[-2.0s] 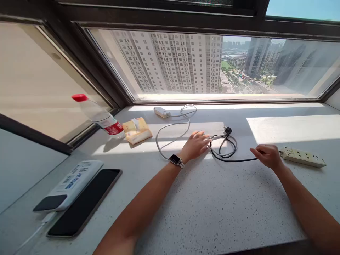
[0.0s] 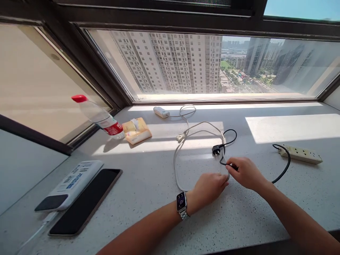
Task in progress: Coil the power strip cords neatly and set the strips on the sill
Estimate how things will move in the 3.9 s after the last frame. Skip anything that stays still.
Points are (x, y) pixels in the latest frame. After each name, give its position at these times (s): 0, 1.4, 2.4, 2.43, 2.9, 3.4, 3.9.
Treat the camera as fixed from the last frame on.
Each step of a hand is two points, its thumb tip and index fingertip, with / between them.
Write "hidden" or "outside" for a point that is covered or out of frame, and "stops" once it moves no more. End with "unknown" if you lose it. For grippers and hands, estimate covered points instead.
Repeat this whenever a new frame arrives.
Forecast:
left hand: (225, 184)/(223, 185) (232, 126)/(231, 123) (231, 126)/(229, 123) (232, 125)/(229, 122) (222, 117)/(219, 116) (202, 112)/(199, 113) (220, 177)/(234, 170)
right hand: (227, 166)/(227, 171) (226, 185)/(222, 186) (227, 182)/(219, 181) (227, 183)/(219, 182) (229, 224)/(217, 220) (318, 168)/(310, 179) (292, 169)/(288, 182)

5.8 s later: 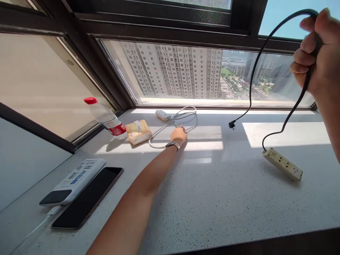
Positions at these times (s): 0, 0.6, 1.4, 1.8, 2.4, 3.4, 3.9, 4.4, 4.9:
cream power strip with black cord: (283, 164) (277, 167) (270, 163) (238, 162) (256, 156) (254, 158) (254, 156) stops
left hand: (188, 134)/(189, 136) (211, 156)/(217, 154) (204, 183)/(212, 176) (204, 177)/(199, 180) (211, 184)/(204, 190) (186, 151)/(185, 168) (167, 149)/(178, 163) (190, 156)/(195, 165) (209, 183)/(209, 179)
right hand: outside/(306, 21) (197, 216)/(204, 213) (254, 166)/(256, 154) (225, 171)/(224, 161) (213, 161)/(219, 175) (197, 233)/(192, 229) (213, 165)/(222, 172) (212, 170)/(211, 181) (203, 176)/(207, 190)

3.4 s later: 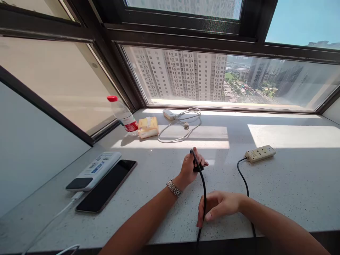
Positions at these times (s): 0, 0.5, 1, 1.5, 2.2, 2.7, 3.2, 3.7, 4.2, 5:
cream power strip with black cord: (261, 154) (260, 153) (262, 151) (262, 152) (262, 150) (262, 150) (262, 150) (262, 149) (263, 149) (264, 147)
left hand: (196, 146)/(194, 163) (180, 143)/(188, 157) (200, 151)/(203, 161) (217, 176)/(217, 174) (174, 139)/(176, 153) (205, 161)/(203, 171) (195, 152)/(195, 156) (200, 161)/(202, 148) (213, 181)/(215, 207) (171, 111)/(173, 106)
right hand: (207, 220)/(201, 218) (220, 162)/(228, 170) (220, 165)/(218, 176) (211, 170)/(213, 186) (218, 172)/(224, 179) (238, 188)/(238, 184) (230, 154)/(235, 164) (234, 177)/(249, 178) (227, 160)/(229, 171) (232, 153)/(232, 157)

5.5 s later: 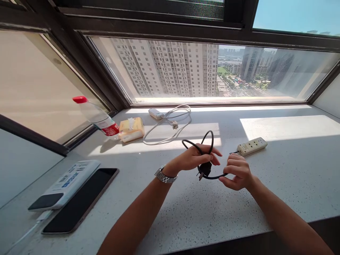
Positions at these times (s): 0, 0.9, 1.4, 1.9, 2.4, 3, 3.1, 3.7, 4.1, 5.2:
cream power strip with black cord: (252, 147) (254, 146) (252, 152) (241, 158) (244, 154) (244, 152) (244, 152) (246, 157) (230, 164) (224, 167)
left hand: (214, 158)/(222, 157) (217, 178)/(217, 179) (196, 144)/(202, 149) (166, 117)/(170, 108) (215, 160)/(219, 163) (221, 177)/(226, 178) (223, 179)/(228, 180) (229, 173)/(231, 181) (214, 158)/(223, 158) (221, 173)/(215, 174)
right hand: (220, 177)/(227, 178) (249, 157)/(247, 158) (219, 156)/(219, 154) (209, 164)/(209, 164) (216, 174)/(227, 175) (224, 172)/(233, 173) (226, 172)/(235, 172) (236, 169)/(242, 150) (225, 165)/(229, 143) (215, 176)/(219, 151)

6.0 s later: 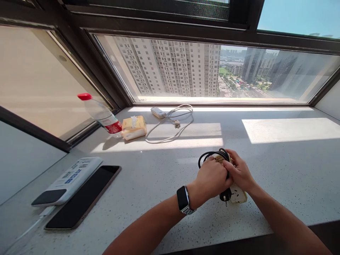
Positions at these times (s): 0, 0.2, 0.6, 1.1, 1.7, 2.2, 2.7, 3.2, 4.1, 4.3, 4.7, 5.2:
cream power strip with black cord: (232, 180) (233, 180) (237, 173) (235, 174) (231, 172) (229, 168) (230, 174) (229, 172) (234, 160) (238, 165) (232, 166) (232, 162)
left hand: (231, 176)/(227, 173) (232, 176)/(224, 173) (230, 162)/(229, 151) (228, 155)/(227, 151) (224, 154)/(224, 152) (225, 152)/(221, 145) (226, 162)/(228, 149) (224, 156)/(218, 147) (228, 155)/(222, 136) (225, 155)/(227, 139) (222, 154)/(223, 144) (222, 148)/(221, 143)
right hand: (223, 161)/(221, 152) (223, 161)/(222, 153) (231, 156)/(229, 150) (229, 157)/(228, 150) (224, 157)/(222, 156) (230, 157)/(221, 150) (233, 176)/(215, 166) (226, 169)/(220, 161) (227, 159)/(232, 142) (229, 157)/(226, 145) (225, 163)/(219, 148) (225, 154)/(221, 150)

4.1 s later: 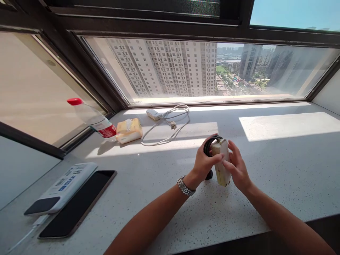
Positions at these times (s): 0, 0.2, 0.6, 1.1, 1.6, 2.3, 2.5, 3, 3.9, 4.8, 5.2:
cream power strip with black cord: (222, 162) (223, 168) (220, 169) (222, 164) (288, 138) (289, 139) (285, 137) (288, 137) (296, 137) stops
left hand: (223, 155)/(218, 135) (220, 156)/(222, 139) (218, 153)/(219, 144) (217, 148)/(218, 143) (213, 144)/(213, 149) (213, 147)/(213, 152) (214, 148)/(213, 152) (214, 151)/(214, 154) (209, 160)/(210, 157) (199, 149)/(199, 145) (207, 163)/(210, 151)
right hand: (223, 159)/(228, 141) (224, 157)/(222, 145) (221, 163)/(215, 148) (221, 154)/(217, 150) (281, 127)/(277, 131) (278, 130)/(291, 131) (275, 137)/(284, 130) unknown

